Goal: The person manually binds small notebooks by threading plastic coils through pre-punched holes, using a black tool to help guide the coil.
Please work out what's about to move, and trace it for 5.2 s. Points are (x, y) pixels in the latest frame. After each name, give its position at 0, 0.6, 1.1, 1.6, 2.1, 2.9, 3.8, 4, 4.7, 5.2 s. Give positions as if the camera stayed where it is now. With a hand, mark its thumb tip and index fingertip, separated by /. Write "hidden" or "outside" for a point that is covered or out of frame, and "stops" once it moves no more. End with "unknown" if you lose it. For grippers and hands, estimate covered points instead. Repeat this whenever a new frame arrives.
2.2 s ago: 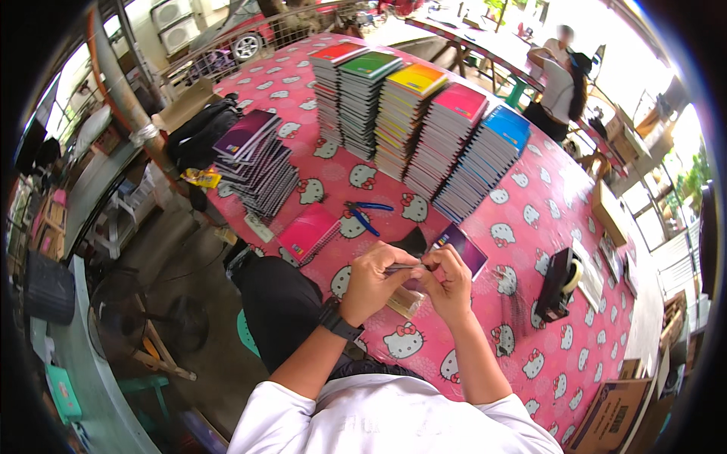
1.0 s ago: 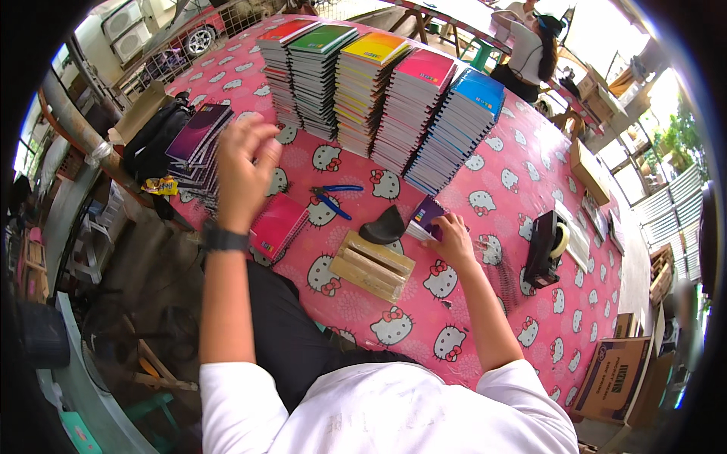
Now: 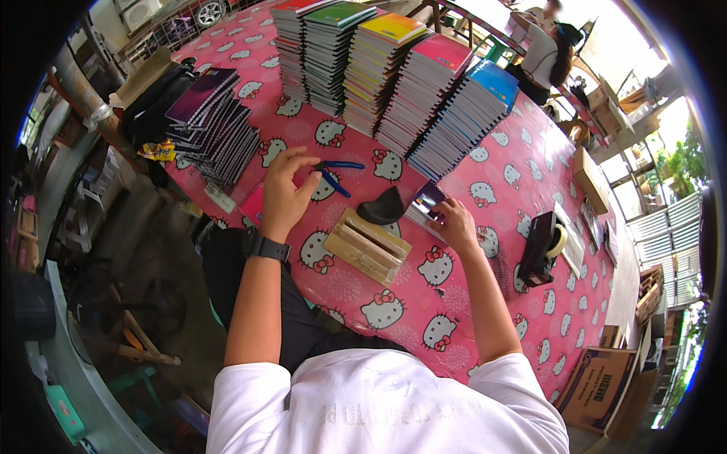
small purple notebook: (429, 202) (438, 205) (437, 206) (419, 217) (403, 244) (382, 245) (368, 239) (369, 239) (371, 247) (363, 246)
black curved coil-guiding tool: (383, 207) (383, 207) (383, 207) (383, 207) (383, 207) (383, 207) (383, 207) (383, 207) (383, 207) (401, 202)
thin plastic binding coil: hidden hidden hidden hidden hidden hidden (431, 276) (430, 275) (436, 301) (422, 295)
left hand: (317, 176)/(316, 161) (319, 175)/(316, 160) (319, 178)/(317, 161) (389, 213)/(397, 219) (381, 232)/(387, 225) (368, 232)/(358, 209) (408, 270)/(412, 243) (409, 271)/(414, 244) (403, 283)/(407, 274) (398, 281)/(402, 271)
right hand: (431, 225)/(436, 211) (419, 217)/(409, 204) (418, 214)/(410, 204) (431, 230)/(432, 213) (415, 268)/(424, 247) (403, 263)/(412, 234) (423, 277)/(422, 265) (422, 276)/(421, 265) (407, 241)/(415, 213) (392, 219)/(402, 191)

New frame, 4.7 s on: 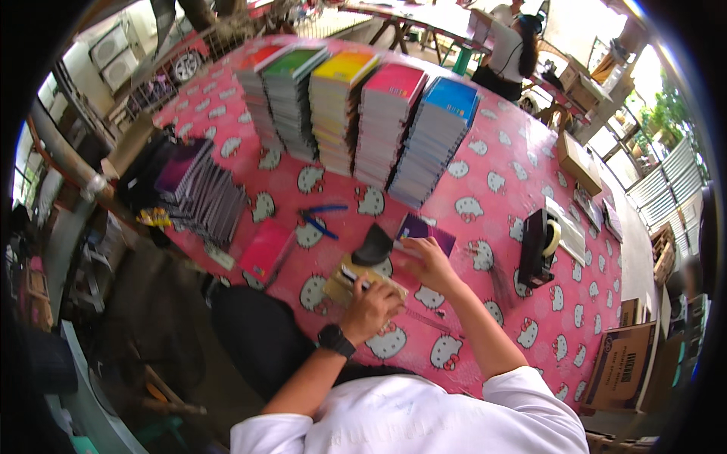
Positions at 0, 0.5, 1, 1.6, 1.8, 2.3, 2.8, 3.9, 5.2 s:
small purple notebook: (361, 283) (353, 283) (360, 286) (362, 290) (361, 288) (358, 284) (355, 280) (364, 285) (181, 165)
black curved coil-guiding tool: (374, 246) (384, 235) (411, 300) (402, 301) (396, 308) (384, 297) (374, 288) (372, 262) (372, 262)
slotted wooden holder block: (357, 285) (357, 285) (357, 285) (365, 293) (358, 296) (354, 293) (350, 294) (342, 296) (342, 296)
thin plastic binding coil: (434, 322) (420, 319) (416, 314) (410, 333) (407, 334) (403, 327) (396, 316) (360, 274) (197, 166)
left hand: (400, 311)/(402, 302) (394, 310)/(397, 300) (391, 311)/(392, 301) (361, 300)/(337, 254) (359, 297)/(336, 259) (351, 288)/(341, 261) (347, 278)/(342, 257) (361, 279)/(360, 266) (163, 181)/(146, 177)
right hand: (397, 270)/(399, 242) (378, 253)/(383, 224) (421, 305)/(404, 292) (399, 321)/(399, 295) (399, 320)/(396, 295) (389, 310)/(389, 283) (382, 296)/(380, 273) (366, 284)/(371, 263) (429, 251)/(432, 252)

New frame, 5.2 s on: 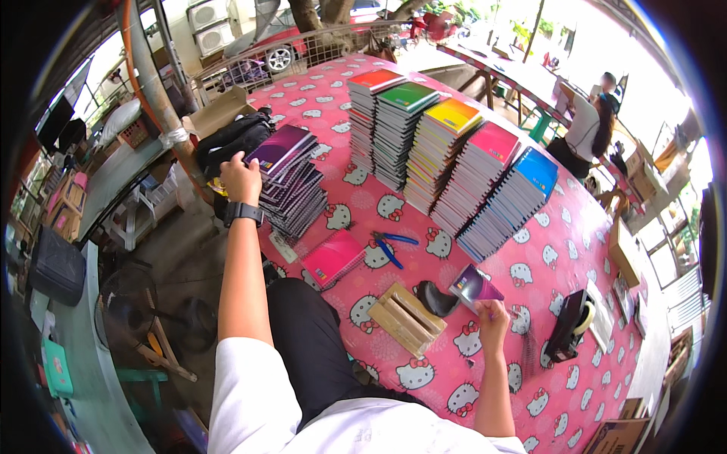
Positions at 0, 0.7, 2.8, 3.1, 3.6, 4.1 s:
small purple notebook: (477, 288) (471, 283) (400, 307) stops
black curved coil-guiding tool: (435, 299) (435, 299) (435, 299) (435, 299) (434, 297) (450, 333)
thin plastic binding coil: hidden hidden (448, 335) (446, 339) (449, 358) (449, 355)
left hand: (256, 157)/(239, 147) (373, 236)/(372, 224) (423, 331)/(427, 327) (423, 330)/(427, 326) (432, 340)/(434, 329) (432, 341)/(433, 333)
right hand: (480, 303)/(482, 305) (475, 305)/(480, 292) (449, 343)/(449, 331) (443, 345)/(442, 335) (445, 310)/(453, 296) (443, 352)/(454, 322)

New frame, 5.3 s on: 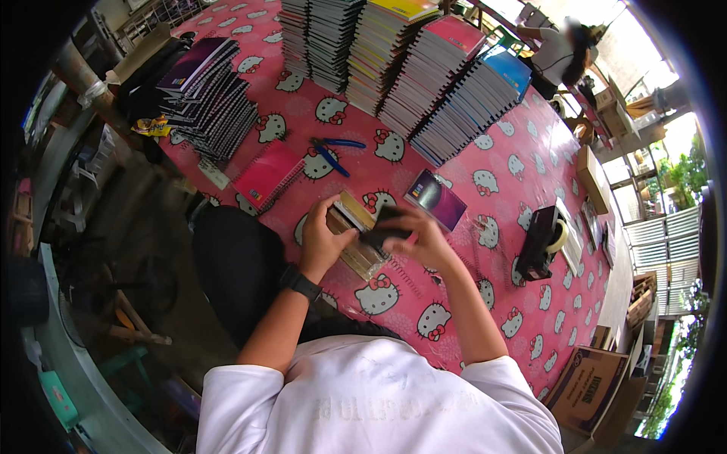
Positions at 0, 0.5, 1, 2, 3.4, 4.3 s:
small purple notebook: (354, 228) (354, 222) (351, 222) (377, 237) (215, 52) (191, 64)
black curved coil-guiding tool: (386, 230) (378, 229) (375, 221) (384, 205) stops
thin plastic binding coil: (400, 274) (396, 267) (388, 253) (376, 224) (229, 58) (205, 70)
left hand: (353, 232)/(338, 199) (351, 229)/(336, 199) (353, 229)/(338, 200) (370, 225)/(373, 217) (240, 40)/(234, 20) (332, 148)/(321, 116)
right hand: (389, 245)/(388, 223) (388, 246)/(380, 226) (380, 233)/(378, 215) (372, 233)/(383, 217) (442, 231)/(442, 229) (431, 212)/(435, 199)

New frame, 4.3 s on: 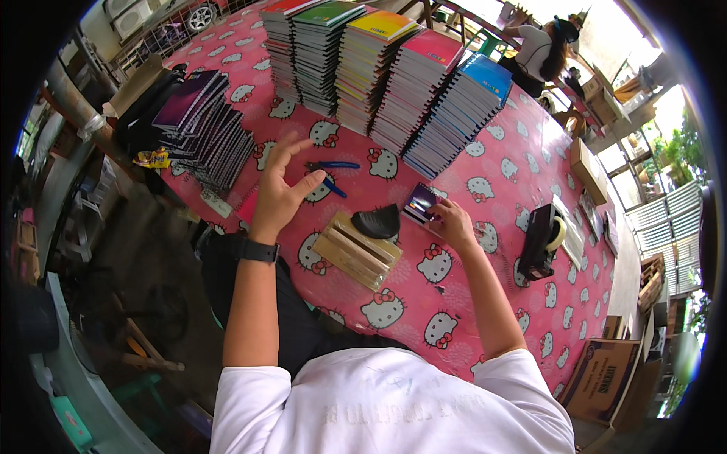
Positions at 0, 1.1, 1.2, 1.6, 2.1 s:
small purple notebook: (424, 205) (376, 252) (365, 244) (367, 247) (359, 243)
thin plastic binding coil: hidden hidden hidden (488, 237) (449, 257)
left hand: (326, 171)/(313, 141) (342, 235)/(353, 224) (333, 229)/(340, 208) (397, 270)/(388, 233) (391, 264)/(391, 236)
right hand: (429, 223)/(431, 210) (406, 277)/(409, 267) (436, 268)/(441, 260) (495, 246)/(499, 232) (414, 269)/(410, 251)

